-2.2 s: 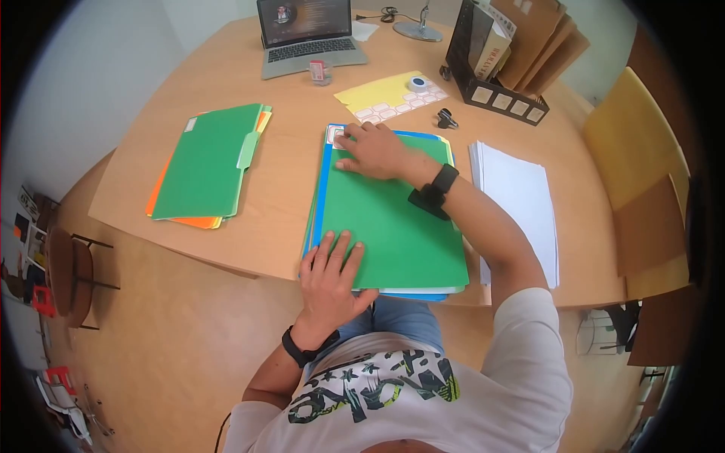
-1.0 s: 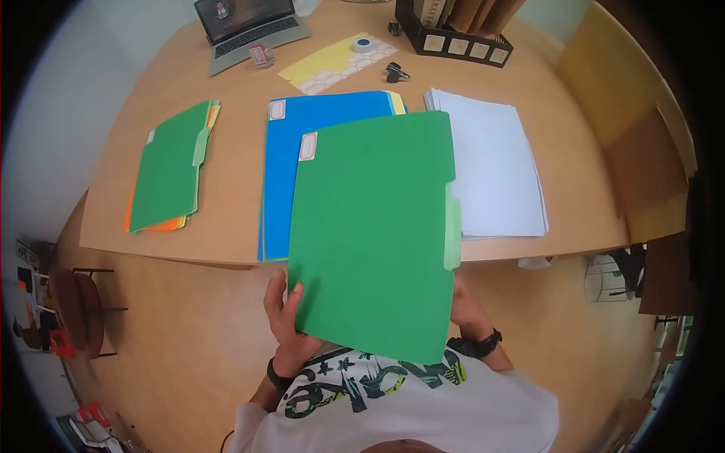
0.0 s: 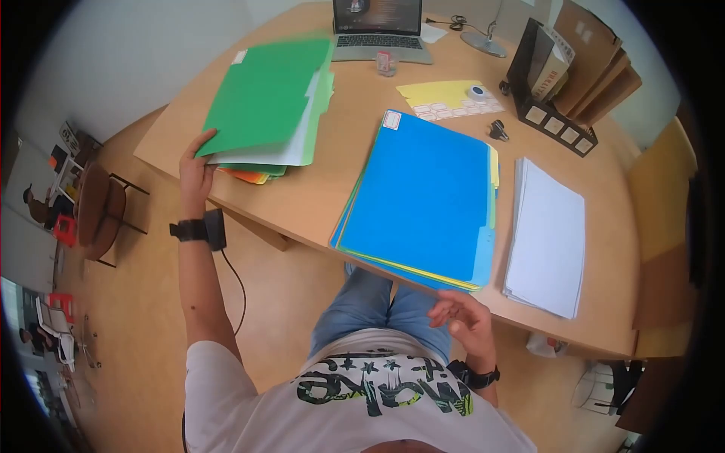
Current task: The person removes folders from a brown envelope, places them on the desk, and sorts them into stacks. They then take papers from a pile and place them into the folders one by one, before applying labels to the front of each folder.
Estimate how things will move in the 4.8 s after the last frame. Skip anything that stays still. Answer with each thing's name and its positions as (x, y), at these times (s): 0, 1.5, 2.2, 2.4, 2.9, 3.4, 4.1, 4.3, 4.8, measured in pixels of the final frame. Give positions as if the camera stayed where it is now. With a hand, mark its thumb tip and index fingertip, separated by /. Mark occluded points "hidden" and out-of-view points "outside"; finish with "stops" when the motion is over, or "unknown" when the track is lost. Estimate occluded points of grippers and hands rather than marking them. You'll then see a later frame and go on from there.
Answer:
blue folder: (421, 198) (437, 199) (431, 200) (377, 174) (381, 183) (385, 182) (376, 182) (377, 182) (358, 165)
white paper sheet: (548, 236) (548, 236) (548, 236) (548, 236) (549, 240) (548, 240) (553, 243) (575, 186) (434, 194)
left hand: (211, 153)/(214, 133) (416, 266)/(415, 232) (355, 220)/(354, 198) (335, 209)/(336, 198) (333, 216)/(332, 203) (337, 215)/(335, 203) (335, 217)/(334, 206) (337, 216)/(339, 211) (342, 219)/(347, 212)
right hand: (447, 328)/(441, 292) (481, 290)/(484, 280) (478, 288)/(478, 286) (476, 291)/(479, 286) (510, 296)/(529, 276) (525, 292)/(531, 290) (587, 290)/(581, 281) (565, 249)/(563, 233) (377, 248)/(388, 249)

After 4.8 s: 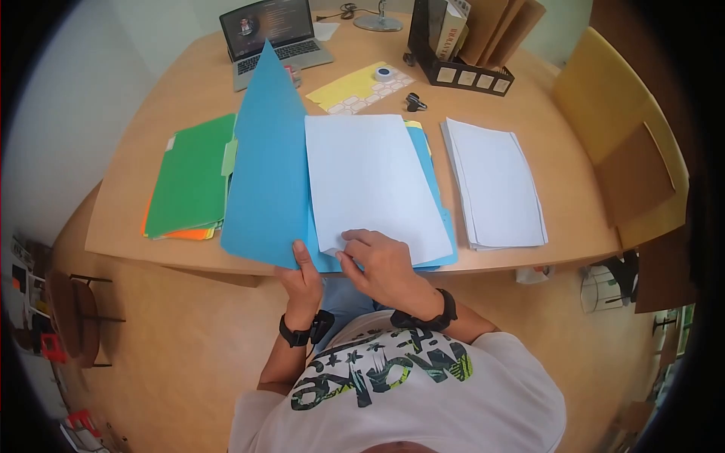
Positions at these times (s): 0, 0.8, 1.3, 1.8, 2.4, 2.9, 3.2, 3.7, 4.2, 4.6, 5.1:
blue folder: (294, 187) (297, 186) (301, 185) (295, 180) (294, 174) (295, 180) (303, 186) (378, 194) (379, 200) (375, 196) (374, 195)
white paper sheet: (374, 187) (374, 189) (376, 194) (376, 189) (377, 184) (375, 185) (371, 185) (407, 214) (443, 245) (441, 240) hidden
small black stamp: (415, 102) (415, 102) (415, 102) (411, 100) (337, 103) (354, 89) (421, 102) stops
left hand: (299, 243)/(301, 234) (301, 245)/(293, 225) (301, 245)/(296, 228) (296, 251)/(286, 232) (301, 251)/(294, 230) (304, 251)/(292, 229) (311, 244)/(306, 226) (340, 259)/(342, 228) (366, 279)/(343, 236) stops
right hand: (341, 257)/(351, 254) (343, 273)/(340, 229) (427, 117)/(430, 108) (413, 110)/(419, 104) (344, 105)/(347, 107) (361, 92)/(363, 94) (427, 106)/(425, 104) (431, 118)/(430, 111) (425, 110)/(426, 109) (398, 105)/(383, 92) (371, 112)/(358, 108)

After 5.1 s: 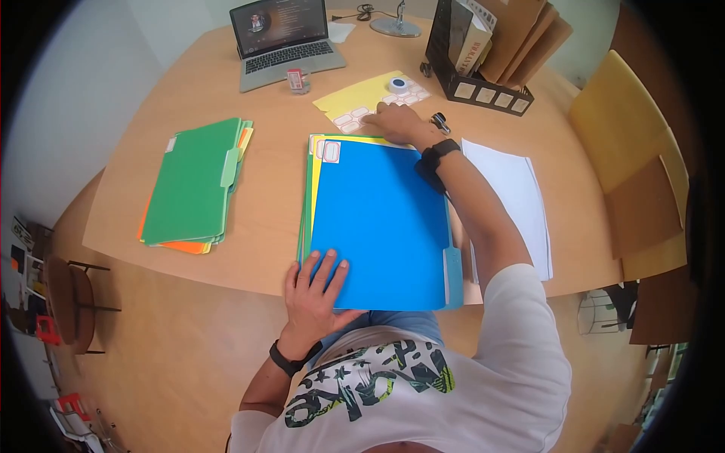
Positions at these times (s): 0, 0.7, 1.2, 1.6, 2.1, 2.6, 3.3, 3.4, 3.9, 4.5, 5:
blue folder: (381, 224) (382, 224) (376, 228) (380, 226) (381, 230) (386, 226) (203, 167) (200, 174) (195, 182) (202, 182) (202, 182)
yellow label sheet: (369, 100) (368, 100) (386, 95) stops
yellow folder: (316, 170) (316, 170) (316, 170) (316, 170) (316, 170) (316, 170) (316, 170) (316, 170) (316, 170) (316, 170) (386, 214)
white paper sheets: (512, 204) (512, 204) (512, 204) (512, 204) (512, 204) (512, 204) (512, 204) (512, 204) (512, 204) (512, 204) (519, 223)
left hand: (366, 307)/(343, 264) (367, 307)/(342, 264) (366, 304)/(341, 263) (364, 304)/(341, 263) (365, 305)/(342, 265) (341, 301)/(343, 267) (158, 228)/(163, 202) (154, 233)/(162, 207) (149, 248)/(162, 217) (385, 294)/(380, 253) (375, 277)/(374, 260)
right hand: (383, 127)/(370, 121) (370, 126)/(376, 116) (354, 114)/(368, 109) (345, 109)/(348, 107) (332, 192)/(326, 155) (358, 177)/(363, 150) (393, 166)/(396, 161) (394, 167)/(397, 161) (394, 172)/(395, 166) (429, 167)/(429, 159) (501, 285)/(508, 249)

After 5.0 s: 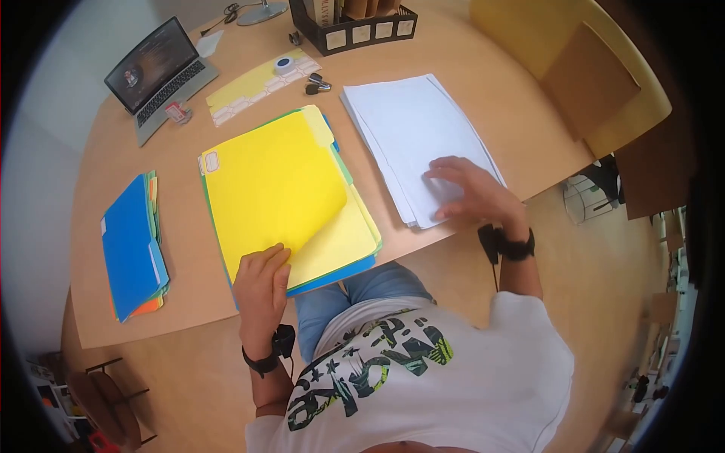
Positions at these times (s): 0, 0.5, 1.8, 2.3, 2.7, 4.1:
yellow folder: (289, 198) (286, 202) (206, 222) (211, 225) (214, 228) (287, 197)
white paper sheets: (419, 145) (424, 142) (266, 202) (274, 204) (275, 206) (334, 263)
left hand: (290, 267)/(283, 251) (279, 270)/(280, 263) (199, 303)/(201, 278) (200, 296)/(202, 273) (205, 297)/(205, 275) (278, 281)/(270, 252)
right hand: (440, 218)/(432, 177) (444, 212)/(435, 190) (275, 290)/(253, 257) (266, 302)/(255, 248) (267, 308)/(249, 250) (327, 92)/(333, 74)

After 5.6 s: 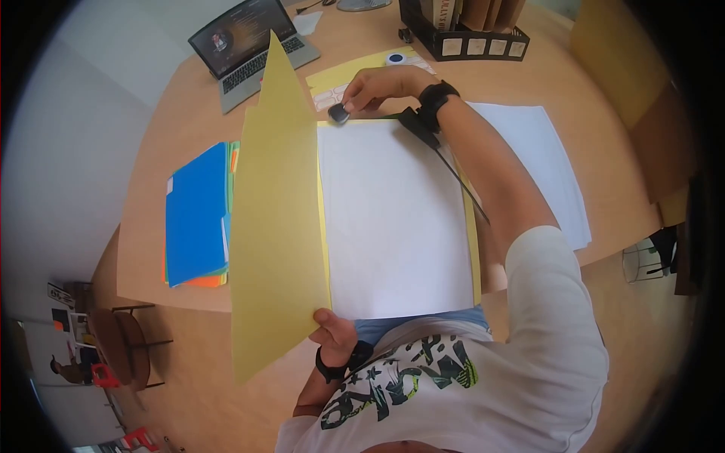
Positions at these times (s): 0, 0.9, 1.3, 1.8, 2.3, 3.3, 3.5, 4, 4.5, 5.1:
small black stamp: (339, 113) (439, 92) stops
yellow label sheet: (346, 77) (346, 77) (346, 77) (346, 77) (362, 79) (365, 74) stops
yellow folder: (306, 215) (311, 222) (310, 225) (311, 230) (400, 213) (392, 216) (395, 218) (399, 218) (404, 239) (421, 281)
white paper sheets: (394, 220) (399, 226) (395, 227) (399, 225) (432, 302) (434, 297) (434, 298) (436, 294) (428, 323) hidden
left hand: (313, 312)/(309, 282) (323, 303)/(304, 274) (312, 304)/(301, 278) (326, 309)/(318, 278) (375, 296)/(366, 265) (381, 296)/(367, 267) (384, 296)/(366, 267) (383, 297)/(368, 268) (356, 319)/(365, 295) (380, 355)/(375, 336)
right hand: (346, 107)/(347, 109) (378, 188)/(347, 149) (371, 211)/(351, 166) (371, 210)/(346, 168) (395, 86)/(377, 77) (363, 105)/(349, 90) (346, 180)/(320, 154) (341, 194)/(323, 163) (526, 231)/(522, 258) (503, 315)/(472, 299)

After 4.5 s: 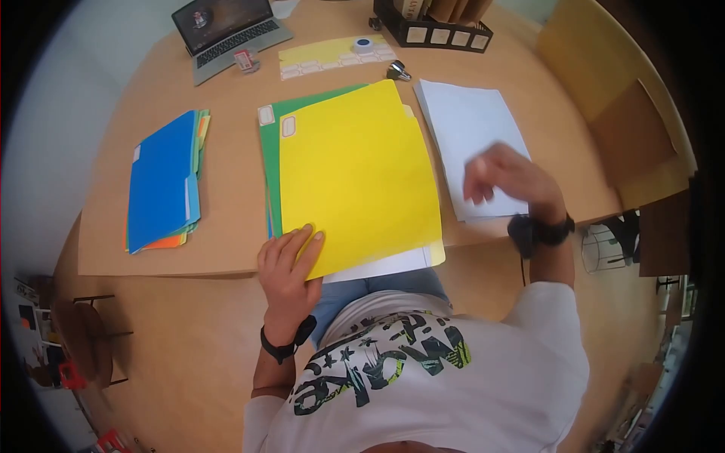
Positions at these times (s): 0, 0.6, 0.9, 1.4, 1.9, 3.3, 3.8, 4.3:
yellow folder: (357, 181) (372, 222) (359, 226) (296, 186) (148, 165) (163, 180) stops
white paper sheets: (383, 267) hidden hidden hidden (157, 226) hidden hidden hidden
green folder: (271, 159) (271, 159) (271, 159) (271, 159) (271, 159) (271, 159) (349, 168) (342, 168)
white paper sheet: (473, 138) (473, 138) (473, 138) (473, 138) (473, 138) (473, 138) (489, 150) (488, 146)
left hand: (311, 265)/(320, 236) (336, 306)/(331, 281) (327, 307)/(307, 283) (272, 310)/(267, 300) (122, 247)/(120, 233) (293, 249)/(276, 213) (370, 239)/(359, 210) (355, 228)/(354, 221)
right hand: (470, 163)/(471, 198) (458, 261)/(426, 251) (441, 271)/(420, 249) (395, 258)/(381, 222) (354, 231)/(342, 205) (397, 233)/(388, 217) (475, 222)/(492, 186) (488, 204)/(487, 188)

